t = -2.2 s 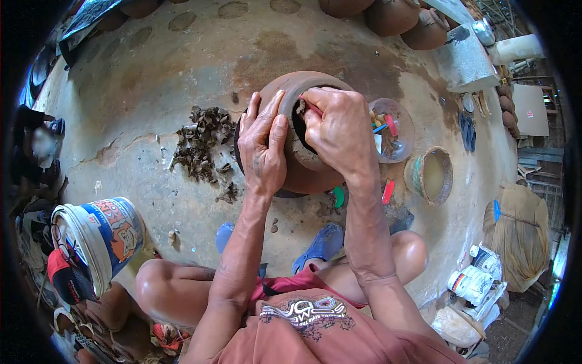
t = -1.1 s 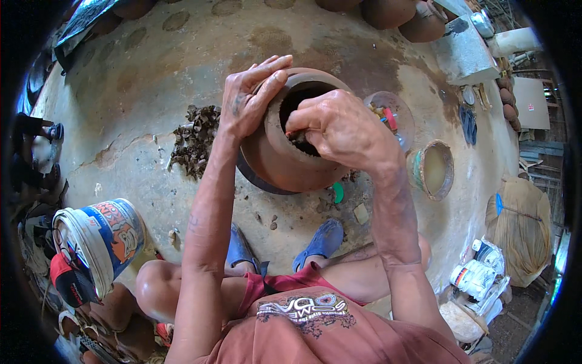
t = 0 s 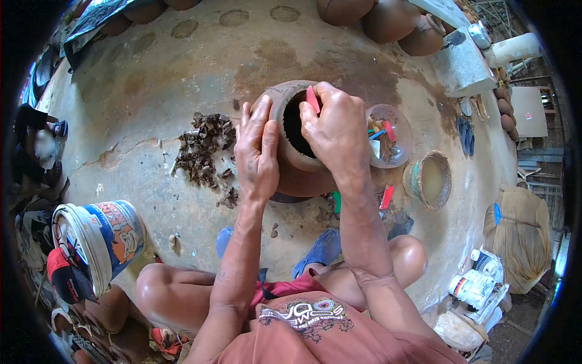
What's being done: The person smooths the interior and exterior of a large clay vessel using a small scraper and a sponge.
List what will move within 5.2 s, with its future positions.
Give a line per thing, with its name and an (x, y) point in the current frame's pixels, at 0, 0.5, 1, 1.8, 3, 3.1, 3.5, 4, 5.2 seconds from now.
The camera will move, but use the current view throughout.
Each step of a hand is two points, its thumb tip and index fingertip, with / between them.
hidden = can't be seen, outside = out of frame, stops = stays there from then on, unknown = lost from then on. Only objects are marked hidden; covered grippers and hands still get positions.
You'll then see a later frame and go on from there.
pinkish-red square scraper: (313, 99) (301, 106) (291, 120) (311, 97) (307, 113) (322, 99) (319, 92) (297, 105) (339, 42)
left hand: (272, 121)/(265, 99) (276, 112)/(277, 93) (277, 93)/(288, 83) (267, 111)/(266, 94) (282, 59)/(283, 50) (276, 63)/(276, 54) (279, 102)/(282, 86) (286, 88)/(293, 79) (319, 54)/(314, 16)
right hand: (307, 102)/(313, 100) (295, 108)/(299, 107) (292, 122)/(291, 117) (304, 97)/(310, 94) (321, 116)/(315, 111) (321, 104)/(319, 97) (314, 95)/(317, 96) (303, 108)/(305, 108) (346, 50)/(346, 39)

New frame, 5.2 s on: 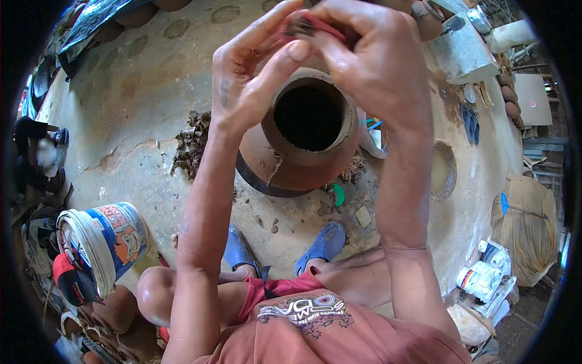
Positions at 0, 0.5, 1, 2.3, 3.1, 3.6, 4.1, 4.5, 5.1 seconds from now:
large clay pot: (298, 130) (298, 130) (285, 131) (289, 134) (290, 133) stops
black pottery turntable: (276, 190) (276, 190) (286, 197) (267, 192) (273, 194) (273, 193) (273, 192) (273, 192) (280, 194)
pinkish-red square scraper: (314, 26) (324, 85) (302, 90) (280, 134) (286, 94) (272, 116) (298, 140) (294, 88) (271, 116)
left hand: (295, 41)/(288, 3) (195, 94)/(182, 93) (272, 128)/(259, 102) (272, 76)/(275, 60) (259, 92)/(270, 79) (264, 77)/(280, 72) (275, 47)/(279, 46) (233, 88)/(232, 77) (252, 105)/(252, 86)
right hand: (319, 33)/(319, 22) (322, 82)/(332, 79) (296, 89)/(303, 91) (290, 137)/(282, 130) (286, 99)/(289, 98) (279, 119)/(277, 117) (309, 130)/(301, 128) (297, 91)/(293, 84) (285, 121)/(277, 115)

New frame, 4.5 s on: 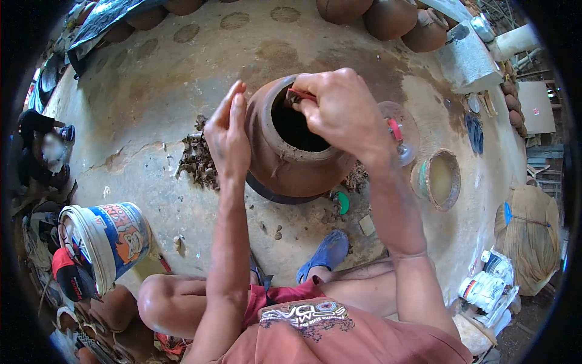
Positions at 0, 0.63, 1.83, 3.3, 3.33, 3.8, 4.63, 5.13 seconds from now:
large clay pot: (297, 136) (294, 135) (295, 137) (310, 136) (310, 137) (311, 140) (303, 130) (294, 128)
black pottery turntable: (277, 197) (284, 200) (281, 196) (302, 204) (302, 205) (306, 205) (308, 194) (298, 196)
pinkish-red square scraper: (300, 95) (277, 122) (331, 145) (394, 110) (398, 131) (333, 166) (329, 165) (331, 188)
left hand: (241, 93)/(240, 82) (258, 111)/(259, 92) (320, 52)/(310, 46) (269, 103)/(271, 62) (269, 104)/(270, 62) (303, 187)/(229, 127) (335, 187)/(275, 170) (325, 187)/(277, 179)
right hand: (303, 97)/(299, 91) (291, 127)/(283, 121) (346, 129)/(338, 127) (378, 105)/(385, 100) (381, 118)/(388, 111) (334, 181)/(329, 167) (333, 188)/(326, 171) (329, 205)/(322, 194)

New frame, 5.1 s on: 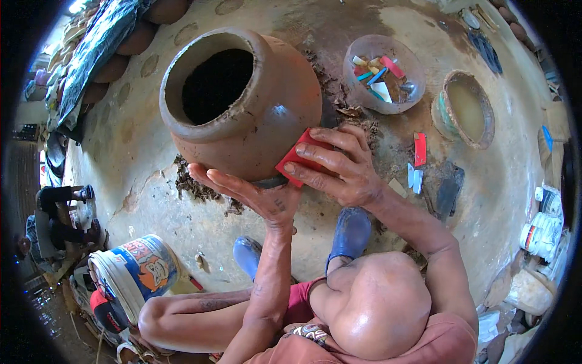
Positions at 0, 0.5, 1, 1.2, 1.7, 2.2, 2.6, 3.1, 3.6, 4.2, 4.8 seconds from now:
large clay pot: (242, 105) (231, 107) (226, 112) (226, 111) (227, 111) (240, 109) (237, 109) (233, 108) (234, 105) (239, 107) (242, 101)
black pottery turntable: (268, 182) (313, 139) (316, 132) (315, 126) (313, 124) (311, 136) (313, 127) (314, 117) (279, 180) (312, 147) (279, 185)
pinkish-red square scraper: (305, 158) (275, 208) (295, 144) (288, 141) (299, 158) (240, 217) (292, 141) (310, 147) (279, 107) (370, 89) (250, 157)
left hand: (303, 160)/(208, 171) (265, 204)/(257, 193) (192, 179)/(146, 149) (204, 177)/(151, 150) (207, 174)/(149, 152) (219, 213)/(210, 200) (159, 179)/(144, 150) (229, 170)/(160, 148) (244, 166)/(168, 143) (273, 192)/(194, 186) (269, 178)/(181, 155)
right hand: (313, 182)/(289, 170) (294, 211)/(284, 198) (296, 150)/(304, 143) (286, 150)/(293, 140) (308, 160)/(308, 150) (264, 220)/(257, 204) (298, 146)/(302, 140) (316, 145)/(313, 134) (283, 107)/(282, 85) (379, 91)/(382, 79) (279, 172)/(245, 162)

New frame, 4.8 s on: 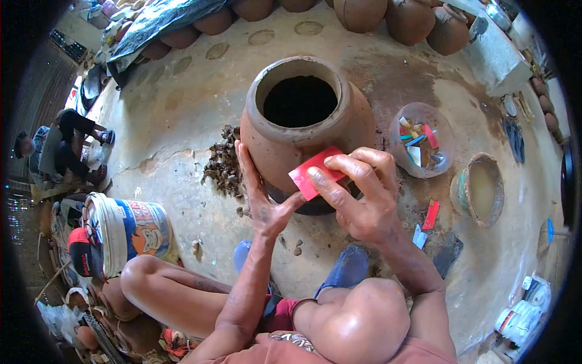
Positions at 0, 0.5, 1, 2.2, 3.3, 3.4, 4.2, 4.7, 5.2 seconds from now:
large clay pot: (306, 123) (307, 129) (302, 127) (297, 131) (294, 132) (294, 132) (295, 131) (294, 126) (298, 126)
black pottery turntable: (309, 206) (311, 203) (307, 204) (352, 169) (343, 176) (343, 176) (367, 164) (375, 135) (314, 205)
pinkish-red square scraper: (316, 172) (342, 180) (332, 169) (332, 178) (301, 220) (286, 224) (333, 178) (359, 151) (351, 145)
left hand: (313, 195)/(239, 145) (343, 188)/(261, 163) (342, 193)/(257, 169) (227, 167)/(200, 127) (266, 228)/(262, 208) (271, 226)/(270, 217) (264, 186)/(221, 145) (297, 191)/(226, 151) (307, 188)/(235, 154)
right hand: (332, 193)/(315, 174) (349, 202)/(338, 183) (344, 195)/(333, 174) (331, 181)/(338, 179) (297, 235)/(296, 220) (294, 237)/(294, 222) (335, 181)/(340, 178) (359, 159)/(359, 144) (350, 150)/(343, 132)

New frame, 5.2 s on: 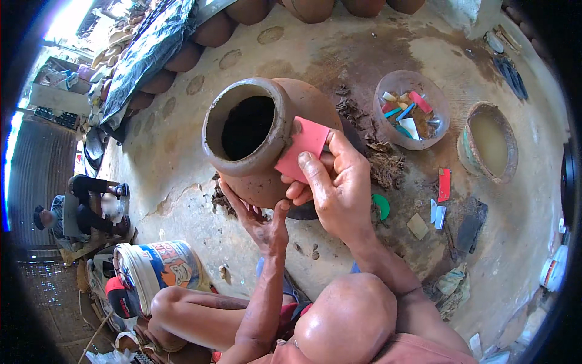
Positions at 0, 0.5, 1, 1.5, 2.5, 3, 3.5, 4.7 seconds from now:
large clay pot: (268, 141) (274, 142) (264, 141) (250, 144) (316, 122) (308, 130) (289, 141) (319, 123)
black pottery turntable: (305, 212) (343, 179) (337, 169) (318, 176) (308, 175) (317, 158) (309, 162) (325, 167)
pinkish-red square scraper: (303, 149) (286, 240) (396, 198) (410, 194) (410, 194) hidden hidden hidden
dark flat scraper: (467, 233) (467, 233) (467, 233) (467, 233) (405, 217) (306, 188) (303, 185) (335, 188)
left hand: (288, 199)/(220, 184) (285, 248)/(284, 242) (331, 217)/(338, 207) (264, 231)/(270, 228) (299, 200)/(297, 195) (294, 188)/(282, 183) (300, 199)/(279, 194) (289, 170)/(285, 150)
right hand: (301, 156)/(292, 139) (295, 249)/(296, 244) (394, 202)/(398, 201) (438, 222)/(444, 218) (418, 239)/(419, 221) (324, 204)/(319, 186) (319, 201)/(315, 184) (354, 201)/(347, 187)

